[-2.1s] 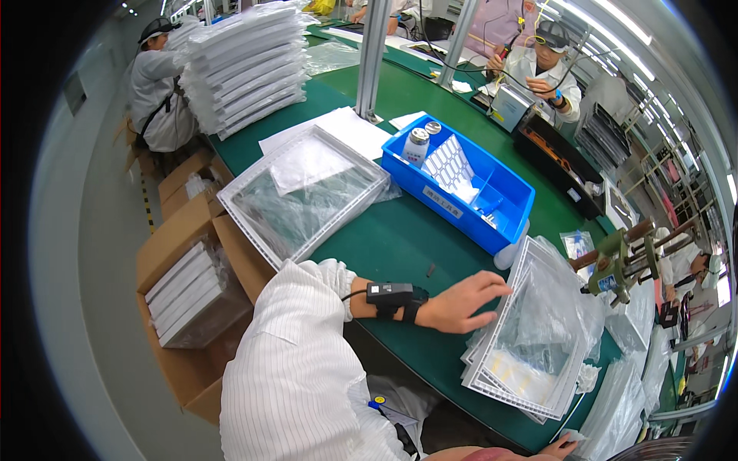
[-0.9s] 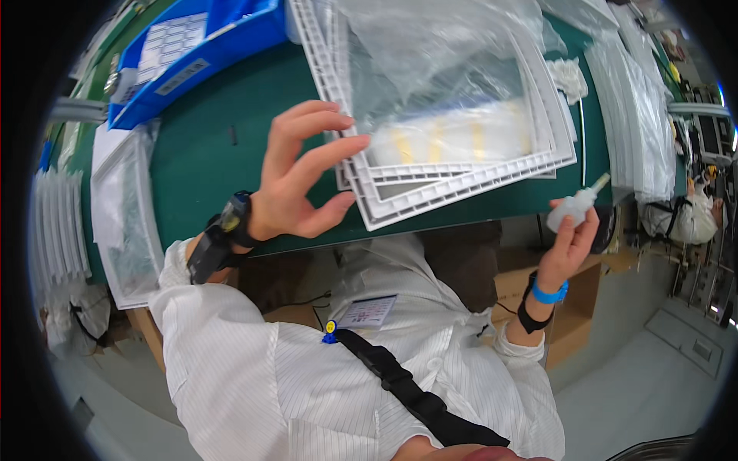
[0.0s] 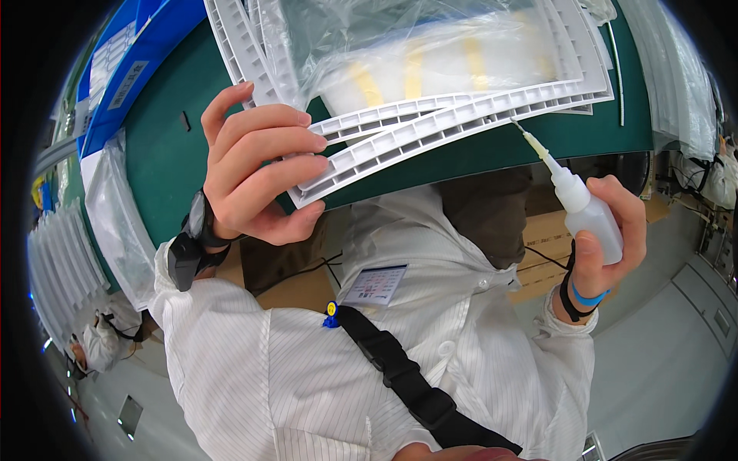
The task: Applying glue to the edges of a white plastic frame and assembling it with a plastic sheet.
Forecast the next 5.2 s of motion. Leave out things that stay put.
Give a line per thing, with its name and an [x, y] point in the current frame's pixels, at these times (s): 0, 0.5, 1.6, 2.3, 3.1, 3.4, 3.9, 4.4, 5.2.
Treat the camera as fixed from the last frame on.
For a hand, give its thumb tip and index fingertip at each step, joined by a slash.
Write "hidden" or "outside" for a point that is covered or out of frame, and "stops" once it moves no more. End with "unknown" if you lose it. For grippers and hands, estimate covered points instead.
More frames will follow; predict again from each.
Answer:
white plastic frame: [404, 40] hidden [410, 39] [380, 19] [333, 15] [308, 94] [335, 189] [331, 185] [330, 184]
small glue bottle with nozzle: [588, 217] [592, 213] [585, 204] [657, 122] [621, 129] [604, 174] [588, 251] [588, 257] [588, 267]
right hand: [581, 234]/[602, 180] [580, 225]/[597, 170] [579, 220]/[590, 171] [657, 130]/[657, 111] [629, 142]/[625, 111] [613, 190]/[613, 148] [597, 274]/[596, 217] [588, 275]/[596, 225] [582, 284]/[592, 241]

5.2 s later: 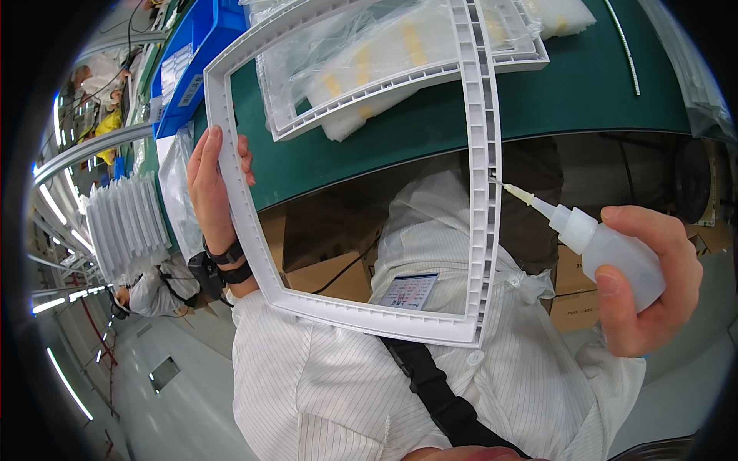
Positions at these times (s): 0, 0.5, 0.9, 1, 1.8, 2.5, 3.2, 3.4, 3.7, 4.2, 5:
white plastic frame: [355, 169] [358, 168] [370, 164] [375, 163] [407, 154] [546, 207] [572, 230] [574, 230] [573, 229] [575, 229] [565, 187]
small glue bottle with nozzle: [613, 256] [609, 254] [605, 257] [604, 257] [639, 238] [657, 273] [671, 302] [676, 302] [695, 317] [696, 317] [705, 263]
right hand: [606, 281]/[618, 219] [606, 279]/[614, 218] [603, 279]/[610, 221] [601, 279]/[609, 220] [649, 265]/[647, 203] [673, 296]/[666, 252] [683, 314]/[680, 283] [687, 310]/[685, 285] [697, 320]/[704, 292] [697, 321]/[710, 290] [703, 277]/[708, 246]

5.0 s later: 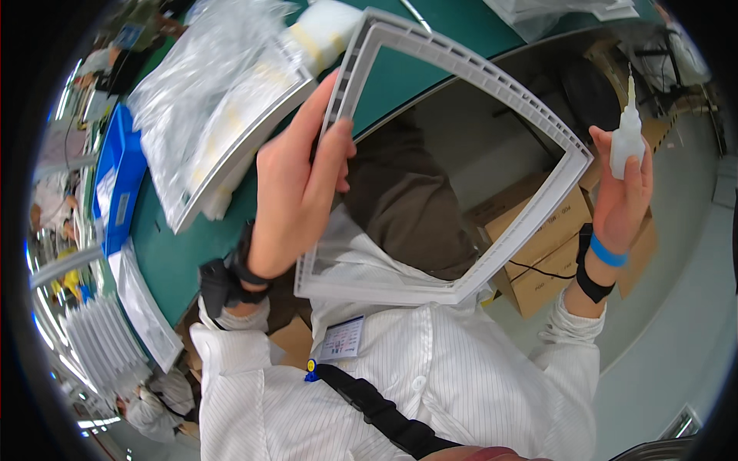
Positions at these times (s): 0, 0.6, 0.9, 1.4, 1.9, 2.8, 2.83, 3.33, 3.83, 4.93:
white plastic frame: [432, 173] [376, 232] [371, 232] [359, 231] [390, 220] [399, 221] [399, 222] [398, 219] [384, 233] [315, 173]
small glue bottle with nozzle: [627, 143] [579, 152] [577, 175] [530, 196] [555, 191] [567, 197] [567, 197] [560, 190] [495, 17] outside
left hand: [341, 125]/[340, 78] [421, 159]/[436, 129] [343, 178]/[385, 143] [334, 175]/[377, 149] [383, 172]/[430, 153] [385, 178]/[432, 159] [380, 177]/[426, 158] [374, 169]/[420, 151] [357, 176]/[375, 146] [223, 240]/[210, 215]
right hand: [633, 156]/[621, 126] [597, 166]/[572, 137] [595, 190]/[565, 153] [545, 198]/[530, 166] [566, 188]/[555, 161] [570, 204]/[566, 162] [569, 204]/[565, 162] [566, 201]/[558, 153] [509, 33]/[485, 13] [467, 11]/outside

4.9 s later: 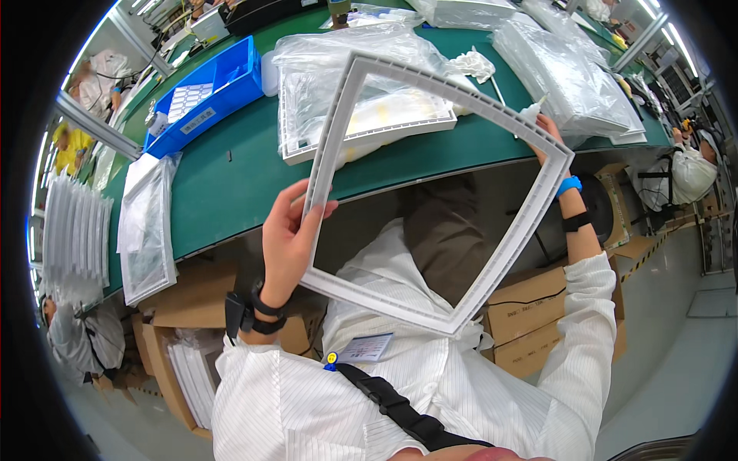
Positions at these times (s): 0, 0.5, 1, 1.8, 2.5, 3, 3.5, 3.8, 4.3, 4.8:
white plastic frame: [427, 196] [429, 232] [420, 236] [409, 236] [413, 237] [418, 237] [432, 234] [424, 238] [439, 236] [449, 234]
clear plastic bag: [357, 75] [357, 75] [354, 73] [422, 90] [424, 101] [436, 116] [435, 142] [431, 170] [436, 221] [446, 233]
left hand: [321, 206]/[318, 180] [336, 263]/[329, 243] [331, 266]/[322, 247] [333, 267]/[322, 243] [301, 118]/[312, 93] [315, 127]/[309, 95] [321, 190]/[315, 176] [332, 209]/[342, 202] [337, 278]/[351, 273] [332, 292]/[338, 264]
right hand: [535, 133]/[536, 115] [490, 71]/[494, 63] [449, 72]/[454, 75] [527, 179]/[521, 173] [537, 194]/[531, 190] [549, 209]/[542, 204] [558, 219]/[548, 212] [524, 249]/[513, 233] [518, 262]/[514, 246] [485, 312]/[478, 303]

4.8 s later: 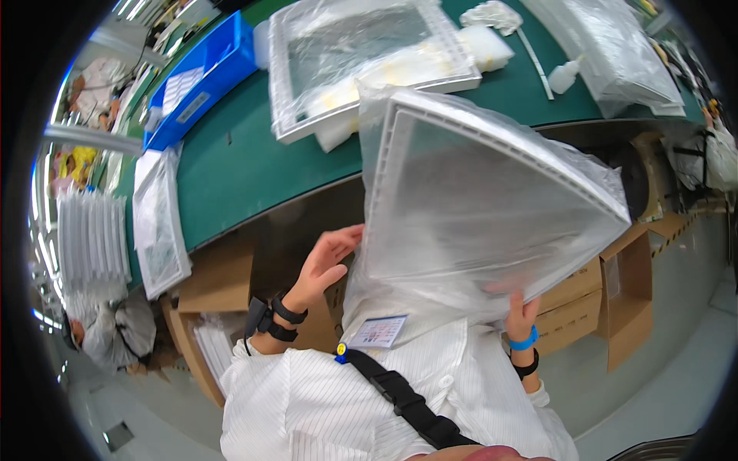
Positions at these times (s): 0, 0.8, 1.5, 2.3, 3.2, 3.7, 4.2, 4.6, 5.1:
white plastic frame: [479, 202] [680, 107] [610, 47] [589, 29] stops
small glue bottle with nozzle: [564, 76] [564, 76] [564, 76] [564, 76] [567, 126] [509, 143] [496, 123] [484, 114] [478, 108]
clear plastic bag: [475, 202] [680, 109] [610, 47] [589, 29] stops
white plastic frame in clear film: [367, 55] [367, 55] [367, 55] [374, 45] [386, 75] [380, 87] [372, 89] [366, 91] [364, 91]
left hand: [353, 271]/[359, 240] [546, 254]/[566, 232] [477, 230]/[491, 215] [294, 102]/[305, 87] [305, 66]/[298, 44] [301, 66]/[302, 43] [296, 68]/[296, 44] [292, 70]/[290, 47] [290, 70]/[288, 48]
right hand: [514, 290]/[507, 278] [705, 212]/[699, 202] [673, 81]/[665, 79] [699, 129]/[696, 118] [566, 125]/[568, 103] [500, 143]/[510, 118] [481, 125]/[482, 95] [471, 122]/[465, 88] [467, 116]/[458, 84]

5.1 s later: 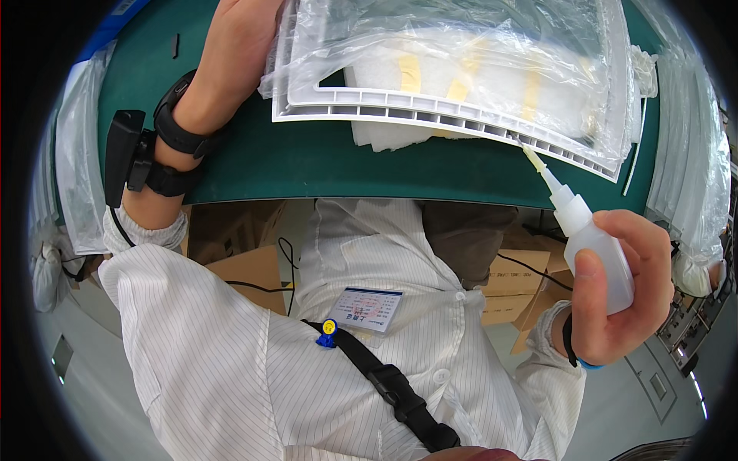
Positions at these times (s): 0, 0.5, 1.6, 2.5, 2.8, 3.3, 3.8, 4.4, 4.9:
small glue bottle with nozzle: [595, 256] [579, 238] [616, 166] [617, 167] [617, 169] [621, 174] [621, 176] [621, 175] [616, 169]
white plastic frame in clear film: [447, 54] [450, 56] [533, 24] stops
crumpled white wiping cloth: [645, 73] [645, 73] [637, 75] [467, 87] [468, 103] [496, 58] [494, 73] [145, 8] hidden
left hand: outside outside [641, 66]/[655, 80] [444, 100]/[488, 94] [481, 112]/[493, 103] [463, 73]/[491, 40] [474, 116]/[486, 99] unknown
right hand: [579, 258]/[608, 221] [583, 254]/[597, 203] [611, 169]/[624, 168] [612, 170]/[627, 171] [612, 171]/[627, 172] [615, 173]/[630, 176] [616, 173]/[630, 177] [617, 178]/[629, 175] [612, 174]/[624, 170]

